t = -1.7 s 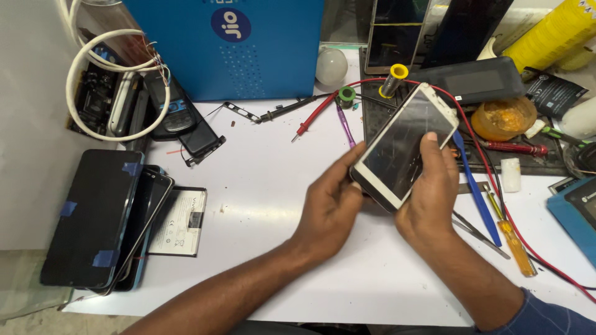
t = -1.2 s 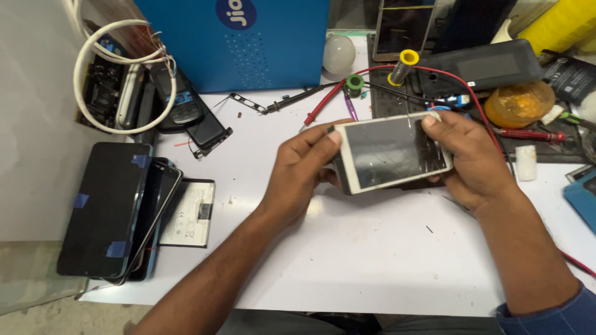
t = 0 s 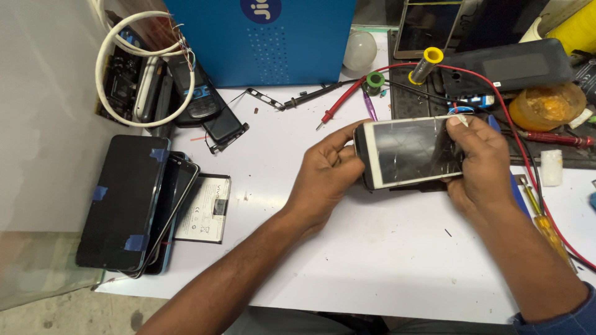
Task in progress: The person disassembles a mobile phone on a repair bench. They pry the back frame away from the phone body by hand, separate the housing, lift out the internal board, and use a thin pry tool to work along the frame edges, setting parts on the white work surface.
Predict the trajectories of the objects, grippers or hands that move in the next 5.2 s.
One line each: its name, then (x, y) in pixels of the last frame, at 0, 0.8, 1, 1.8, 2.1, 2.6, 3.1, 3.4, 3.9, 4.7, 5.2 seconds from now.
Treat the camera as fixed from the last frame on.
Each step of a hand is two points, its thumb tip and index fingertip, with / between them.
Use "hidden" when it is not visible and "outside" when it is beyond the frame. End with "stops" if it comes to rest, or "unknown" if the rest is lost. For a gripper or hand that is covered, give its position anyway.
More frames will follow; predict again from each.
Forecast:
smartphone with cracked screen and black back frame: (411, 153) (397, 141) (377, 146) (384, 193) (386, 191) (385, 186) (383, 186) (382, 186) (404, 162) (391, 157) (386, 159)
left hand: (365, 166)/(373, 122) (370, 158)/(349, 97) (338, 127)/(336, 100) (362, 134)/(352, 142) (364, 133)/(357, 147) (376, 143)/(357, 140) (370, 144)/(366, 142) (370, 143)/(365, 140) (339, 131)/(348, 124) (349, 132)/(363, 138) (352, 152)/(359, 138)
right hand: (456, 118)/(446, 122) (432, 135)/(421, 131) (411, 147)/(402, 153) (389, 188)/(366, 172) (392, 181)/(368, 175) (396, 170)/(369, 179) (391, 174)/(372, 176) (392, 174)/(372, 178) (433, 133)/(374, 143) (417, 137)/(386, 143) (398, 165)/(383, 150)

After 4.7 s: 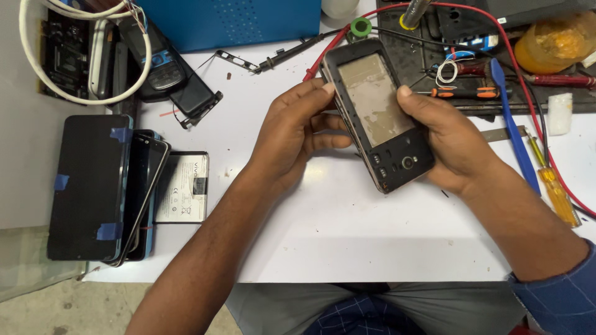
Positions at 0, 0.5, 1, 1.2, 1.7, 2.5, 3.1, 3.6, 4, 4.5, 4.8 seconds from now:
smartphone with cracked screen and black back frame: (379, 115) (374, 117) (379, 116) (380, 117) (351, 92) (347, 98) (338, 99) (328, 92) (323, 93) stops
left hand: (329, 89)/(347, 95) (335, 112)/(344, 96) (332, 96)/(345, 80) (339, 97)/(353, 99) (324, 85)/(342, 96) (329, 95)/(342, 97) (346, 107)/(352, 102) (328, 95)/(333, 93) (320, 95)/(332, 97) (318, 97)/(330, 94) (319, 94)/(327, 94)
right hand: (407, 89)/(374, 100) (387, 123)/(370, 108) (396, 119)/(374, 107) (395, 123)/(373, 108) (375, 145)/(400, 76) (367, 140)/(392, 84) (360, 138)/(380, 85) (366, 146)/(393, 71) (377, 134)/(385, 85) (376, 132)/(379, 90) (379, 131)/(382, 86)

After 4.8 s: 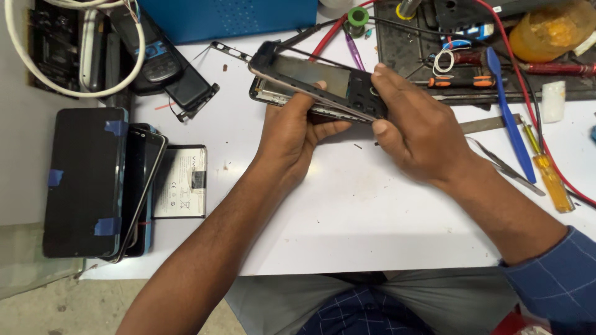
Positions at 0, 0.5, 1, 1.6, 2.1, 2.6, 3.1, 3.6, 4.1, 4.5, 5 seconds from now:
smartphone with cracked screen and black back frame: (321, 84) (324, 83) (316, 85) (300, 94) (295, 103) (299, 104) (297, 105) (297, 107) (330, 109) (362, 126) (367, 117)
left hand: (319, 84)/(327, 85) (338, 86)/(333, 75) (317, 75)/(328, 77) (307, 88)/(329, 82) (308, 99)/(324, 102) (304, 102)/(319, 104) (299, 96)/(319, 97) (297, 96)/(316, 98) (341, 110)/(342, 102) (372, 122)/(359, 121) (347, 85)/(353, 100)
right hand: (381, 120)/(383, 75) (409, 88)/(394, 107) (386, 122)/(386, 70) (363, 144)/(368, 96) (348, 160)/(350, 124) (357, 151)/(357, 127) (355, 145)/(353, 127) (352, 152)/(357, 132) (395, 101)/(360, 98) (381, 113)/(357, 114) (384, 110)/(363, 99)

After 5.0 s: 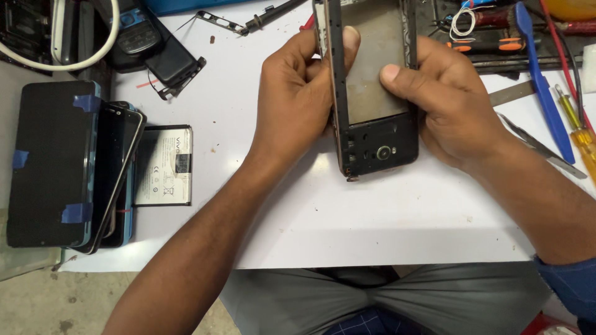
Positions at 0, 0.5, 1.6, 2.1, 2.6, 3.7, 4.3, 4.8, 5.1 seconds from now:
smartphone with cracked screen and black back frame: (371, 79) (418, 50) (392, 45) (402, 46) (342, 77) (333, 70) (314, 57) (302, 48) (300, 46)
left hand: (345, 37)/(353, 61) (390, 106)/(389, 45) (375, 90)/(367, 49) (384, 125)/(375, 39) (277, 17)/(361, 20) (278, 23)/(338, 31) (323, 52)/(331, 55) (303, 48)/(322, 48) (304, 48)/(320, 45)
right hand: (390, 69)/(365, 59) (435, 36)/(402, 51) (412, 42)/(390, 53) (418, 33)/(381, 62) (357, 58)/(335, 59) (368, 53)/(369, 57) (353, 71)/(358, 32) (340, 82)/(353, 38) (346, 71)/(355, 38)

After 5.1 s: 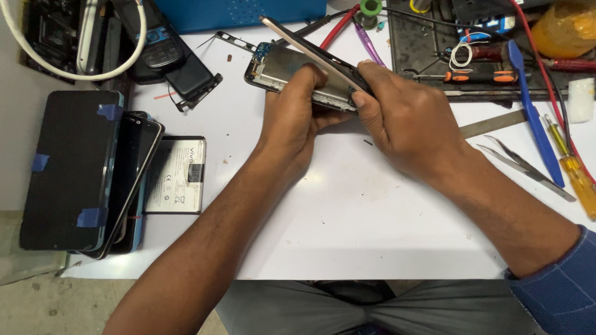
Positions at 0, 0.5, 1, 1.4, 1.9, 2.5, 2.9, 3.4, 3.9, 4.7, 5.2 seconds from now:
smartphone with cracked screen and black back frame: (314, 72) (320, 73) (320, 76) (303, 67) (296, 72) (297, 82) (299, 79) (305, 82) (322, 85) (351, 100) (352, 100)
left hand: (317, 73)/(332, 71) (339, 84)/(347, 82) (343, 87)/(343, 71) (301, 72)/(318, 60) (296, 66)/(321, 65) (293, 70)/(321, 75) (289, 66)/(323, 70) (284, 63)/(324, 64) (319, 73)/(337, 70) (354, 101)/(370, 78) (354, 97)/(370, 89)
right hand: (356, 96)/(365, 67) (358, 93)/(372, 45) (376, 84)/(377, 59) (351, 107)/(369, 48) (355, 123)/(352, 85) (356, 116)/(352, 100) (369, 128)/(355, 90) (373, 112)/(356, 82) (389, 78)/(364, 80) (402, 65)/(393, 90) (408, 58)/(395, 87)

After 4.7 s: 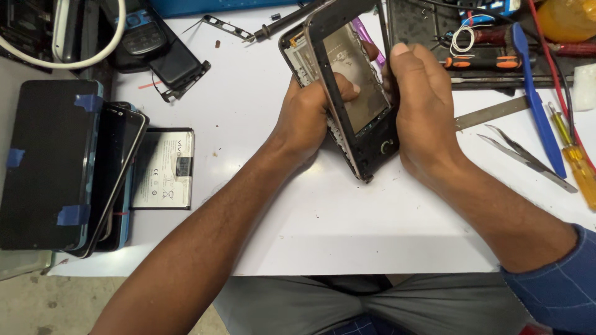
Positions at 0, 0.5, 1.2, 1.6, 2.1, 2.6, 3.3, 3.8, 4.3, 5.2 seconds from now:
smartphone with cracked screen and black back frame: (346, 88) (348, 89) (317, 57) (352, 41) (389, 73) (376, 64) (384, 51) (367, 35) (358, 56) (348, 72)
left hand: (349, 90)/(367, 65) (350, 86)/(366, 78) (286, 16)/(317, 29) (320, 49)/outside (350, 87)/(338, 37) (339, 80)/(338, 30) (380, 98)/(365, 36) (373, 118)/(355, 30) (329, 48)/outside (306, 36)/outside
right hand: (400, 51)/(391, 78) (407, 44)/(392, 75) (381, 63)/(367, 63) (434, 20)/(416, 20) (462, 19)/(462, 15) (467, 14)/(433, 18) (429, 25)/(419, 15) (366, 99)/(379, 69) (392, 104)/(370, 52) (386, 116)/(355, 59)

